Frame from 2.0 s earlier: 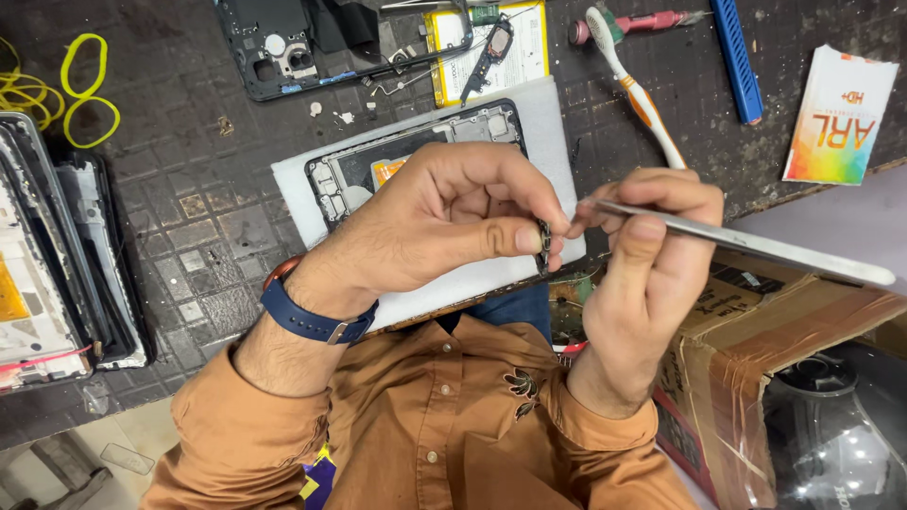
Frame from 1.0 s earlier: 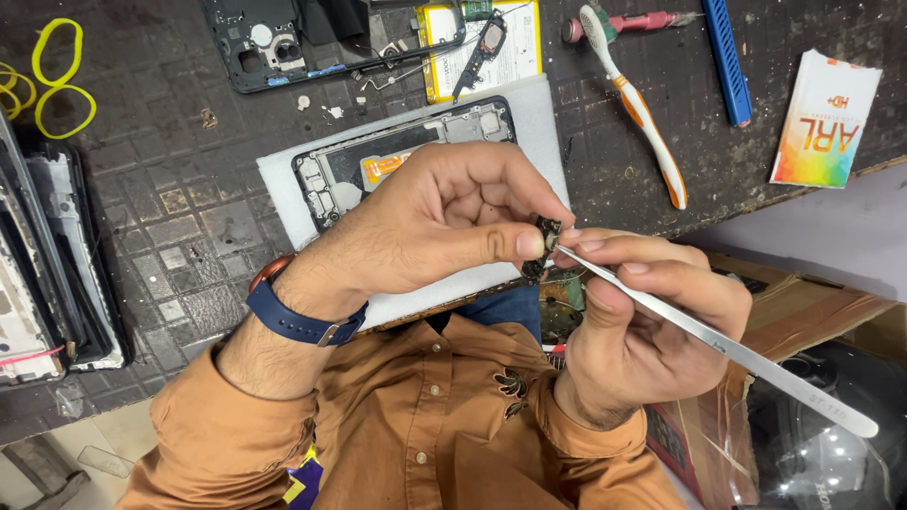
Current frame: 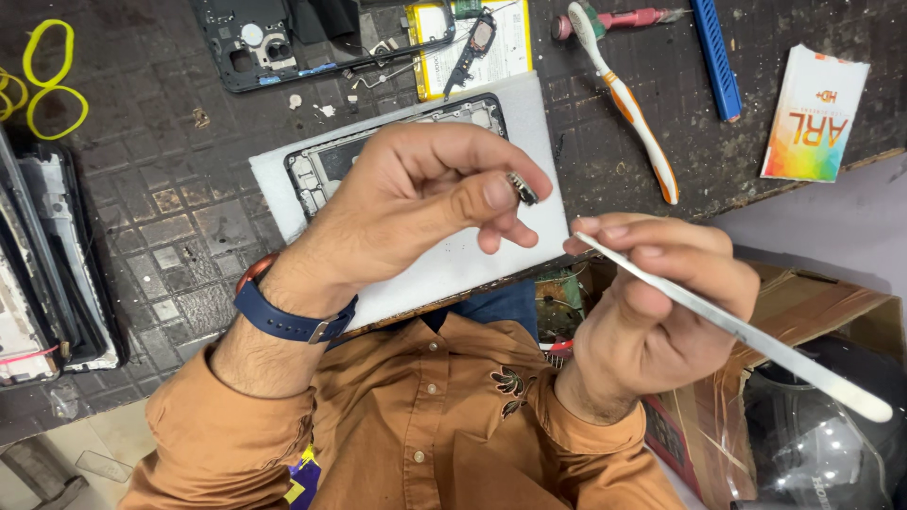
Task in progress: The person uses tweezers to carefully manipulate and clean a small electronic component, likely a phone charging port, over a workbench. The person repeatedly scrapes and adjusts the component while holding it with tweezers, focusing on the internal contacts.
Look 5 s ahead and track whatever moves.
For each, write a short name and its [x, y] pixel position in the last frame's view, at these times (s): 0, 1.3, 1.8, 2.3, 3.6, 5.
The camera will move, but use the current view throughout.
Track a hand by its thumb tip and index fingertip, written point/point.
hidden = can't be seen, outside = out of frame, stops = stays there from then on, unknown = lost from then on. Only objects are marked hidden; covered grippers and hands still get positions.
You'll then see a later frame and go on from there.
small black circuit board: [522, 188] [541, 199] [543, 203] [531, 210] [548, 222] [555, 209]
long steel tweezers: [733, 326] [721, 321] [603, 371] [552, 320] [674, 377] [595, 373]
left hand: [500, 193]/[528, 189] [520, 215]/[526, 216] [524, 227]/[524, 232] [516, 236]/[514, 244] [530, 240]/[525, 241] [533, 230]/[529, 232]
right hand: [636, 285]/[667, 250] [587, 261]/[638, 251] [542, 289]/[598, 302] [512, 275]/[550, 301] [580, 303]/[631, 290] [549, 280]/[584, 284]

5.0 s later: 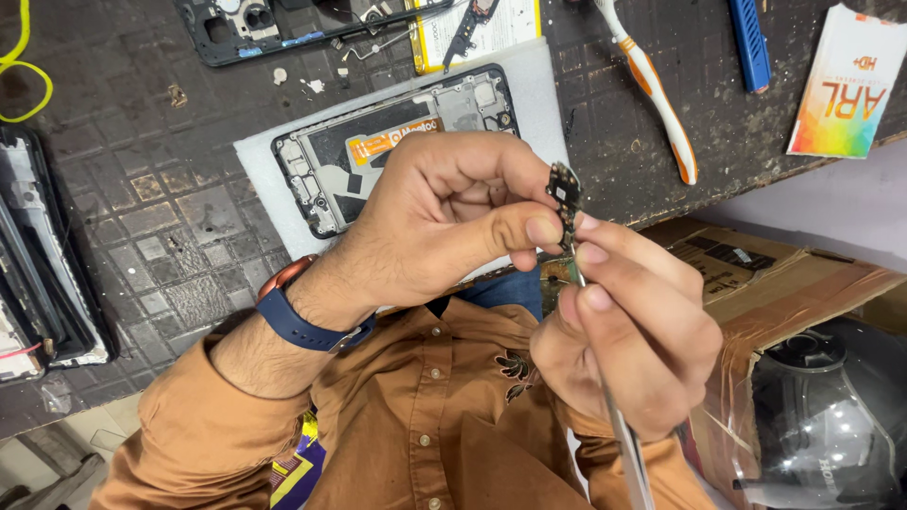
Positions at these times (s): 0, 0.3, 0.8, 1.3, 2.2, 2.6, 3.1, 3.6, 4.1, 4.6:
small black circuit board: [565, 203] [572, 217] [570, 226] [585, 215] [582, 229] [578, 217] [583, 209] [575, 217] [567, 208] [571, 210]
long steel tweezers: [609, 390] [599, 394] [715, 387] [734, 382] [753, 208] [735, 300] [726, 309] [703, 226] [691, 169] [713, 272]
left hand: [540, 227]/[536, 227] [547, 240]/[538, 245] [543, 246]/[535, 248] [554, 240]/[555, 237] [552, 243]/[552, 248] [547, 232]/[550, 236] [552, 236]/[552, 238] [545, 238]/[548, 238] [530, 227]/[542, 229] [531, 230]/[544, 236]
right hand: [558, 284]/[597, 290] [558, 297]/[606, 321] [609, 303]/[662, 293] [605, 283]/[649, 271] [676, 236]/[640, 222] [684, 302]/[708, 260] [663, 293]/[710, 268] [636, 240]/[638, 227] [638, 215]/[628, 201] [649, 279]/[655, 241]

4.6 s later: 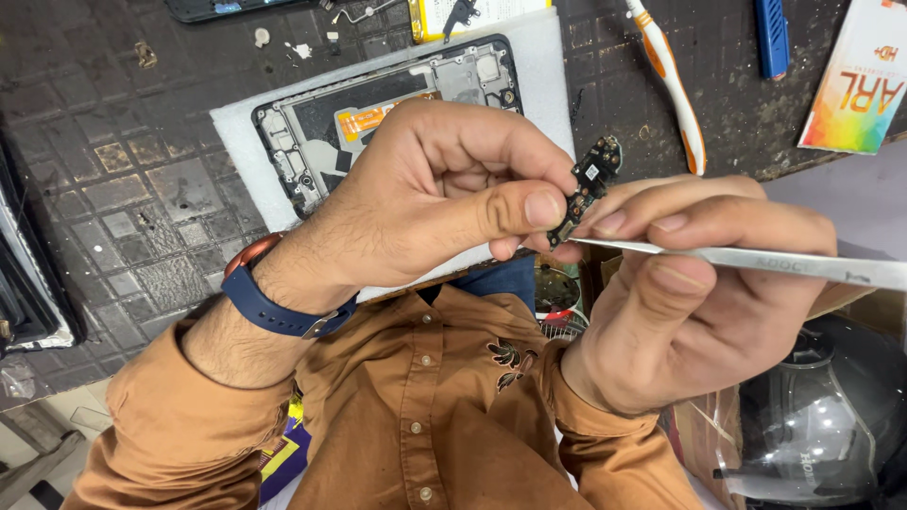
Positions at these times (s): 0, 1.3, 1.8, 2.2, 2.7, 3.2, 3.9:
small black circuit board: [588, 186] [586, 163] [590, 186] [598, 171] [593, 170] [590, 180] [577, 162]
long steel tweezers: [751, 259] [741, 189] [757, 152] [756, 245] [754, 269] [719, 185] [746, 175]
left hand: [544, 207]/[554, 214] [553, 184]/[552, 183] [556, 201]/[556, 201] [558, 198]/[564, 196] [559, 193]/[553, 204] [559, 197]/[562, 200] [539, 183]/[546, 191]
right hand: [682, 265]/[682, 223] [682, 200]/[663, 194] [705, 175]/[647, 185] [699, 234]/[669, 209] [665, 256]/[676, 217] [649, 206]/[626, 201] [666, 234]/[611, 236]

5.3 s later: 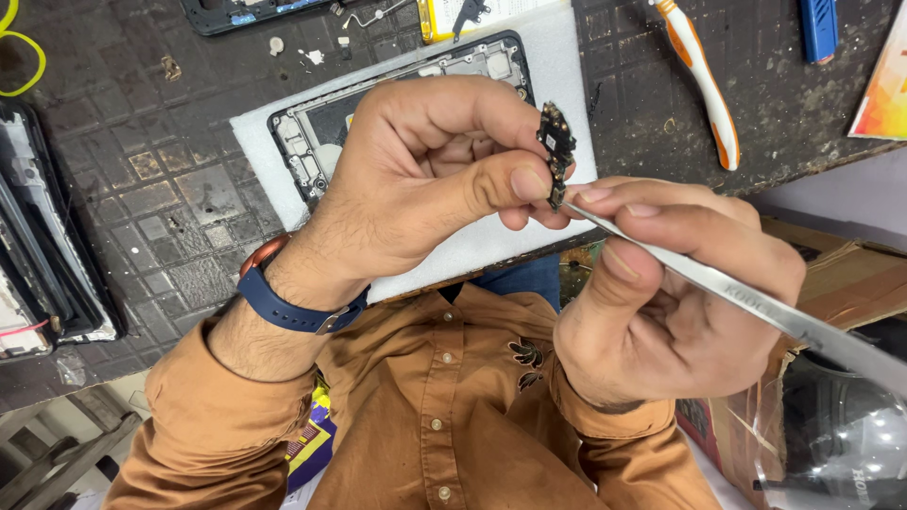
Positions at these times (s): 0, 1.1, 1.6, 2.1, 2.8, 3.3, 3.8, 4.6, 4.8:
small black circuit board: [556, 153] [573, 158] [568, 146] [574, 144] stops
long steel tweezers: [737, 295] [758, 142] [740, 233] [739, 237] [734, 227] [730, 311] [735, 219] [732, 121] [740, 167]
left hand: [526, 178]/[530, 164] [539, 180]/[542, 187] [532, 171]/[539, 174] [541, 175]/[544, 173] [538, 176]/[543, 170] [539, 174]/[540, 173] [539, 166]/[540, 170] [539, 174]/[539, 168] [545, 167]/[542, 167]
right hand: [624, 235]/[658, 213] [659, 187]/[625, 186] [627, 216]/[638, 195] [639, 220]/[648, 197] [645, 222]/[650, 198] [626, 231]/[657, 201] [624, 194]/[625, 177] [637, 179]/[603, 202] [641, 191]/[605, 201]

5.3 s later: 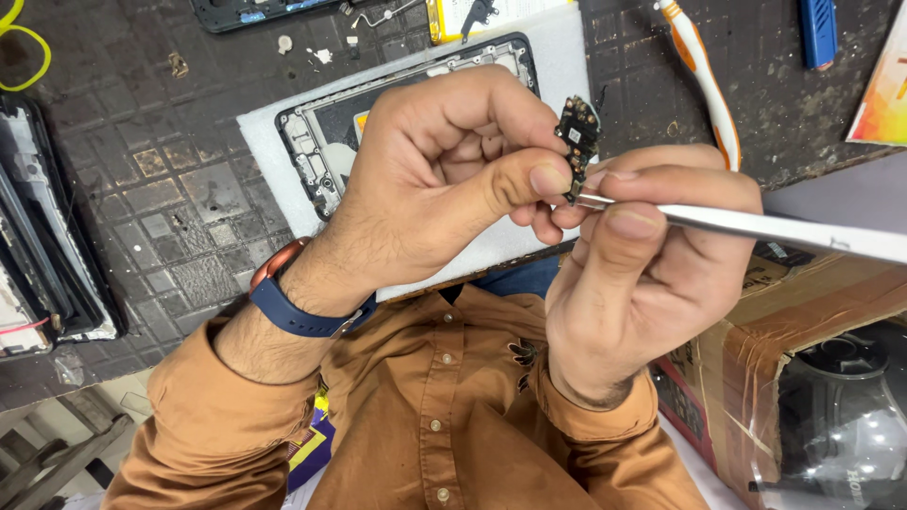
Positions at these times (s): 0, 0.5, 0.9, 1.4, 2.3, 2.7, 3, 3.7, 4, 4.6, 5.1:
small black circuit board: [578, 143] [580, 136] [588, 143] [587, 105] [584, 113] [583, 124] [587, 123] [584, 119] [582, 120] [580, 131] [579, 117]
long steel tweezers: [748, 225] [748, 148] [667, 93] [756, 149] [745, 181] [733, 106] [744, 114] [745, 137] [741, 150] [711, 95] [747, 135]
left hand: [547, 171]/[542, 170] [555, 158]/[546, 156] [555, 160]/[554, 149] [556, 135]/[566, 121] [566, 142]/[562, 141] [559, 154]/[558, 148] [560, 154]/[559, 144] [565, 150]/[555, 152] [563, 152]/[553, 154] [565, 152]/[568, 147] [558, 134]/[565, 137]
right hand: [639, 210]/[625, 198] [630, 168]/[603, 194] [623, 148]/[605, 162] [676, 162]/[681, 135] [640, 175]/[653, 144] [633, 154]/[614, 145] [654, 153]/[634, 144] [641, 162]/[635, 145] [635, 162]/[629, 149] [620, 153]/[605, 148] [657, 165]/[637, 155]

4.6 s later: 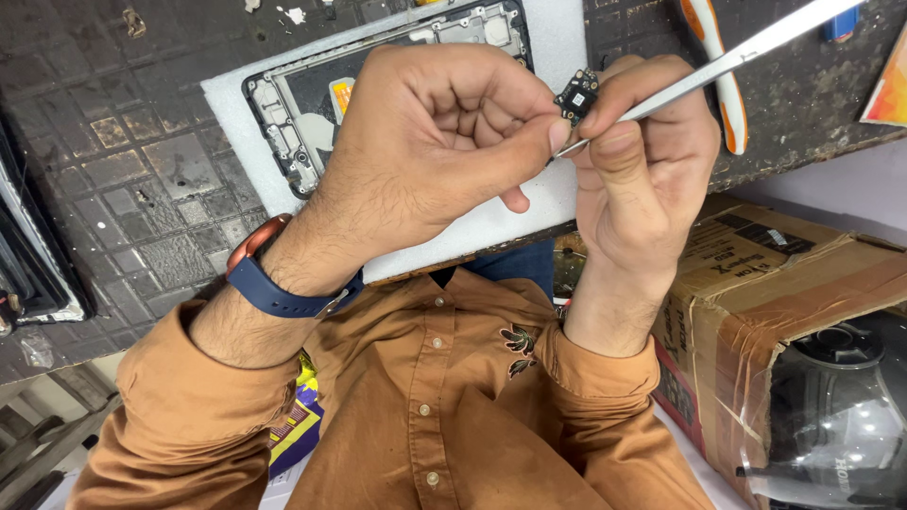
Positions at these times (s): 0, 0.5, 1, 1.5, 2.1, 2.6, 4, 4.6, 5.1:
small black circuit board: [572, 108] [572, 91] [576, 99] [575, 95] [579, 109] [576, 127] [580, 109] [582, 111] [582, 118]
long steel tweezers: [716, 68] [753, 112] [745, 140] [742, 181] [689, 78] [751, 169] [737, 200] [742, 196] [741, 216]
left hand: [557, 131]/[559, 126] [548, 110]/[556, 114] [557, 125]/[556, 127] [553, 119]/[559, 110] [554, 130]/[559, 129] [545, 147]/[563, 157] [557, 139]/[547, 148] [562, 142]/[551, 150] [560, 148]/[559, 148]
right hand: [616, 132]/[600, 127] [655, 146]/[634, 135] [625, 151]/[629, 132] [600, 155]/[618, 133] [615, 143]/[595, 135] [631, 145]/[622, 140] [621, 182]/[647, 150] [627, 174]/[656, 151] [624, 185]/[650, 161]

